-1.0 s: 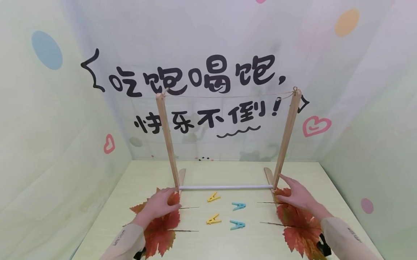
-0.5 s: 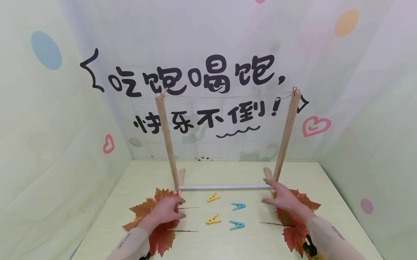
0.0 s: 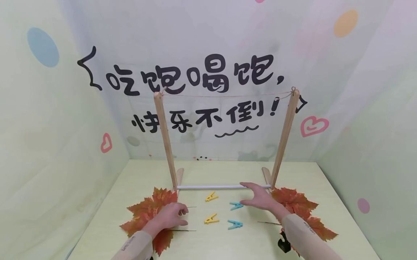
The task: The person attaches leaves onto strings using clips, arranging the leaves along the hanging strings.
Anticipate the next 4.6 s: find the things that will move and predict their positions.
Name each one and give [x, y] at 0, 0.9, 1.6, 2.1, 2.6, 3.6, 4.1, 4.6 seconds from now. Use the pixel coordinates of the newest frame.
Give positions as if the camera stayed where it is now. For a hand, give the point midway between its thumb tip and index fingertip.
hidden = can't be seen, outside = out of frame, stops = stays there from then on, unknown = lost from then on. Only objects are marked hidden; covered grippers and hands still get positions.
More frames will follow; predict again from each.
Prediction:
red-orange maple leaf: [155, 236] [155, 236] [147, 231] [146, 231] [138, 220] [156, 197] [166, 185] [174, 170]
yellow clothespin: [211, 220] [211, 220] [211, 219] [210, 219] [213, 210] [224, 181] [224, 168] [224, 156]
left hand: [182, 217] [182, 227] [180, 228] [178, 222] [171, 205] [171, 173] [173, 157] [177, 143]
right hand: [233, 192] [212, 210] [209, 217] [209, 217] [212, 209] [223, 180] [223, 166] [224, 154]

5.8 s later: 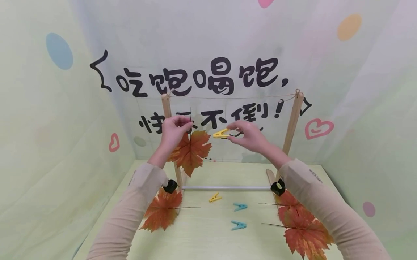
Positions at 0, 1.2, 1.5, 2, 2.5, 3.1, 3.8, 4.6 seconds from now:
red-orange maple leaf: [190, 151] [192, 139] [192, 138] stops
yellow clothespin: [221, 134] [203, 102] [201, 100] [198, 98] [196, 96] stops
left hand: [186, 122] [183, 109] stops
right hand: [221, 133] [203, 103] [200, 101] [198, 98] [196, 96] stops

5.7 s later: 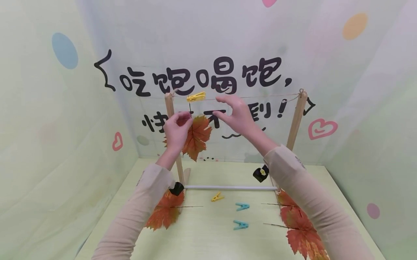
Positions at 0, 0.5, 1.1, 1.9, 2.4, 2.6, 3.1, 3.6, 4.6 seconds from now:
red-orange maple leaf: [166, 210] [166, 210] [166, 210] [166, 210] [166, 210] [166, 210] [166, 210] [163, 202] [160, 212]
left hand: [185, 116] [185, 136] [184, 168] [184, 193] [183, 202] [183, 203] [182, 205] [182, 206] [178, 206]
right hand: [208, 105] [222, 131] [236, 164] [231, 186] [223, 193] [221, 195] [218, 198] [215, 199] [212, 198]

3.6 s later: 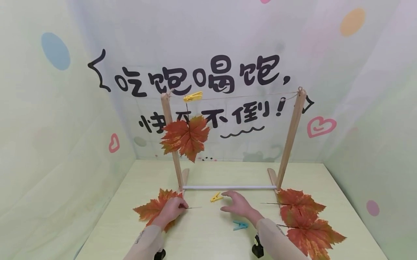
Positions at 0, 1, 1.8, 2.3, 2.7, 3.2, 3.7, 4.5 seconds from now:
red-orange maple leaf: [159, 209] [155, 221] [156, 222] [162, 221] [172, 213] [184, 203] [188, 197] [196, 189]
yellow clothespin: [217, 197] [216, 198] [217, 204] [220, 207] [220, 207] [223, 200] [227, 188] [238, 166]
left hand: [181, 207] [177, 208] [177, 206] [181, 200] [187, 192] [192, 182] [196, 175] [202, 166]
right hand: [214, 200] [211, 199] [215, 203] [216, 206] [217, 206] [219, 200] [224, 186] [234, 166]

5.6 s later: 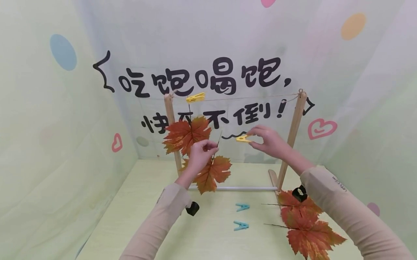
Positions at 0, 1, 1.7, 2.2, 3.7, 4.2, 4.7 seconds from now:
red-orange maple leaf: [210, 172] [217, 151] [218, 145] stops
yellow clothespin: [243, 139] [244, 124] [241, 114] [234, 107] [225, 95] [221, 98] [221, 98]
left hand: [211, 146] [210, 122] [210, 115] stops
right hand: [241, 139] [242, 125] [239, 115] [232, 107] [222, 94] [219, 97] [218, 96]

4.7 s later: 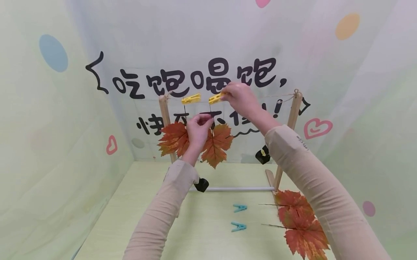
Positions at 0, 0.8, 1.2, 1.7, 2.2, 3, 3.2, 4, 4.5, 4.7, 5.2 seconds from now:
left hand: [205, 117] [205, 118] [205, 118] [205, 117] [205, 117] [207, 124] [211, 127] [227, 150] [241, 169] [246, 175] [260, 192]
right hand: [214, 97] [213, 98] [213, 98] [212, 97] [216, 96] [232, 107] [237, 114] [261, 143] [272, 163] [276, 169] [280, 180]

